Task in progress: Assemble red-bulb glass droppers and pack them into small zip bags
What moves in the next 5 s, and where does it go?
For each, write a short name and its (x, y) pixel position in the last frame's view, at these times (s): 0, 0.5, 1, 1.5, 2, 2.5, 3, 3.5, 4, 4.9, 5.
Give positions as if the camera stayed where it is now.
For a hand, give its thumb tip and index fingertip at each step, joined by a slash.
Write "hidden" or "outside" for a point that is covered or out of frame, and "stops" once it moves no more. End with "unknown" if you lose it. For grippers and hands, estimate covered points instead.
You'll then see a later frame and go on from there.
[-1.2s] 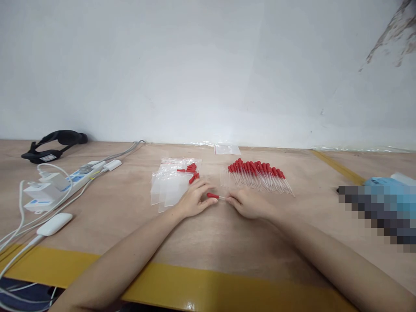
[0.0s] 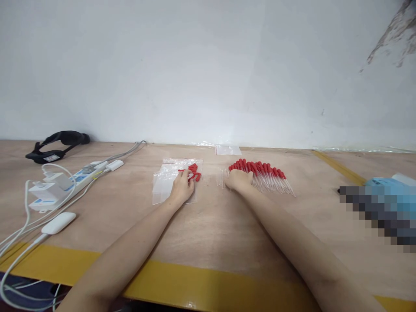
red rubber bulb: (190, 178) (201, 184) (216, 193) (216, 195) (218, 200) (217, 204) (217, 198) (251, 165) hidden hidden hidden
clear glass dropper tube: hidden (237, 185) (229, 197) (229, 199) (230, 201) (229, 203) (229, 200) hidden hidden hidden hidden
red rubber bulb: hidden hidden hidden hidden hidden hidden hidden hidden (195, 180) (210, 187) (216, 193)
left hand: (191, 180)/(193, 174) (192, 183)/(199, 175) (216, 197)/(221, 195) (220, 197)/(221, 197) (221, 203)/(223, 203) (223, 206)/(223, 207) (220, 200)/(221, 193) (198, 183)/(200, 176) (196, 182)/(199, 179) (212, 190)/(210, 187) (218, 194)/(219, 190)
right hand: (229, 179)/(231, 182) (241, 187)/(240, 188) (234, 200)/(231, 198) (233, 202)/(231, 203) (235, 201)/(231, 203) (231, 202)/(233, 209) (232, 199)/(229, 204) (249, 168)/(252, 172) (231, 174)/(233, 177) (243, 192)/(238, 189) (241, 195)/(236, 192)

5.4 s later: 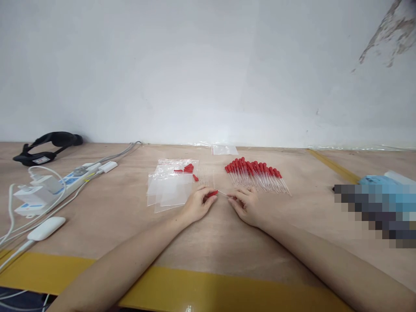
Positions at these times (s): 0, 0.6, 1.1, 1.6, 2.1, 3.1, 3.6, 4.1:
red rubber bulb: (212, 193) (213, 197) (214, 201) (214, 204) (220, 185) hidden hidden hidden
red rubber bulb: hidden hidden hidden hidden hidden (196, 177) (196, 172) (211, 195)
clear glass dropper tube: hidden hidden hidden hidden hidden hidden (225, 182) (230, 195)
left hand: (217, 196)/(218, 194) (216, 196)/(218, 197) (219, 204)/(220, 205) (220, 206)/(220, 207) (205, 191)/(203, 180) (192, 177)/(198, 177) (199, 177)/(198, 171) (215, 199)/(208, 197)
right hand: (231, 199)/(227, 197) (229, 204)/(227, 204) (232, 202)/(230, 204) (228, 202)/(229, 209) (231, 191)/(234, 199) (215, 178)/(218, 181) (230, 183)/(228, 182) (235, 197)/(233, 198)

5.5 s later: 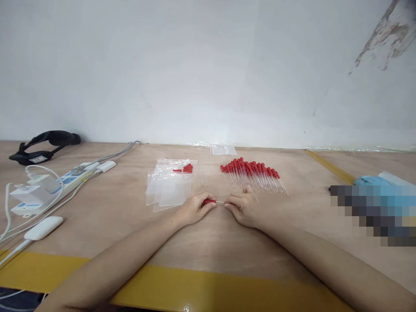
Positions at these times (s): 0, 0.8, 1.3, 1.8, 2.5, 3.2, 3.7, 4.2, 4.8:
red rubber bulb: (210, 201) (211, 202) (225, 164) hidden hidden hidden hidden hidden hidden
clear glass dropper tube: (222, 203) (223, 202) (233, 173) hidden hidden hidden hidden hidden hidden
red rubber bulb: (177, 171) (177, 171) (177, 171) (177, 171) (191, 180) (206, 191) (208, 195) (209, 196) (211, 201)
clear glass dropper tube: hidden hidden hidden hidden hidden (228, 186) (223, 196) (222, 198) (223, 200)
left hand: (215, 204)/(215, 204) (216, 204)/(216, 204) (202, 195)/(201, 194) (201, 193)/(201, 194) (179, 173)/(185, 172) (210, 193)/(205, 192) (213, 197)/(214, 197) (213, 198)/(215, 198) (215, 203)/(217, 205)
right hand: (228, 204)/(228, 207) (223, 202)/(224, 210) (230, 173)/(233, 180) (223, 174)/(228, 178) (207, 178)/(208, 175) (233, 190)/(228, 186) (230, 198)/(224, 196) (225, 201)/(222, 200) (228, 201)/(226, 204)

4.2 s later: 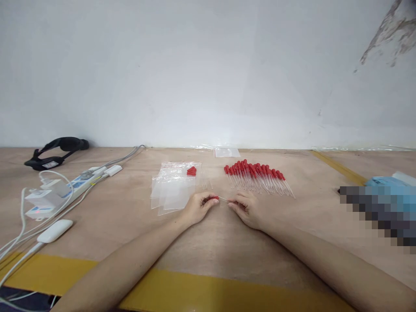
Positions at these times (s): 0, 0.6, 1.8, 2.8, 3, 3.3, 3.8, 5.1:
red rubber bulb: (214, 198) (216, 204) (214, 207) hidden hidden hidden hidden hidden
red rubber bulb: hidden hidden hidden hidden hidden hidden (197, 170) (209, 191)
stack of clear zip bags: (174, 188) (174, 188) (174, 188) (174, 188) (174, 188) (174, 188) (181, 186) (184, 188)
left hand: (218, 200)/(219, 201) (220, 206)/(221, 208) (221, 209)/(221, 210) (204, 200)/(205, 196) (205, 199)/(206, 196) (191, 177)/(195, 175) (200, 176)/(201, 172) (213, 195)/(206, 193)
right hand: (230, 204)/(227, 203) (233, 204)/(231, 207) (228, 207)/(230, 213) (230, 173)/(236, 178) (227, 173)/(234, 177) (214, 180)/(217, 179) (219, 184)/(217, 181) (234, 195)/(227, 193)

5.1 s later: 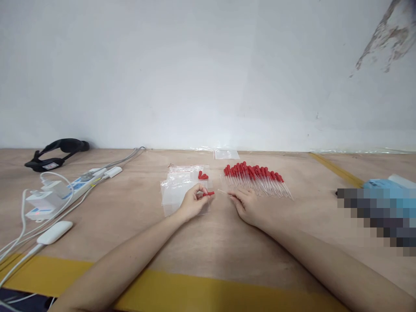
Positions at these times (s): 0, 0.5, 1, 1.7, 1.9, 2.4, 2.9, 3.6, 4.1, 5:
red rubber bulb: (209, 193) (212, 193) (210, 197) (210, 197) (211, 199) (212, 201) (212, 204) (229, 174) hidden hidden
clear glass dropper tube: (226, 193) (226, 195) (223, 200) (222, 200) (222, 201) (224, 200) (224, 203) (236, 182) hidden hidden
left hand: (212, 197)/(206, 195) (213, 197)/(209, 192) (214, 199)/(213, 198) (214, 200)/(214, 198) (214, 201)/(214, 201) (216, 203)/(216, 203) (217, 206)/(218, 205) (207, 201)/(207, 188) (207, 203)/(208, 195) (203, 171)/(202, 168)
right hand: (233, 197)/(227, 195) (232, 199)/(226, 196) (228, 204)/(225, 206) (226, 206)/(225, 208) (226, 206)/(223, 207) (231, 200)/(225, 201) (227, 203)/(228, 210) (236, 184)/(237, 191) (232, 174)/(237, 180) (223, 178)/(226, 182)

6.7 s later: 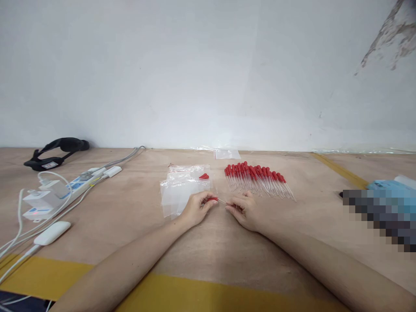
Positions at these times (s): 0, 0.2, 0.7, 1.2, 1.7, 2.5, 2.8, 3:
red rubber bulb: (213, 199) (214, 202) (214, 207) stops
left hand: (217, 201)/(217, 201) (217, 204)/(218, 204) (219, 209)/(220, 210) (219, 211)/(220, 211) (218, 206)/(221, 205) (220, 209)/(221, 211) (222, 209)/(224, 205) (221, 207)/(222, 210)

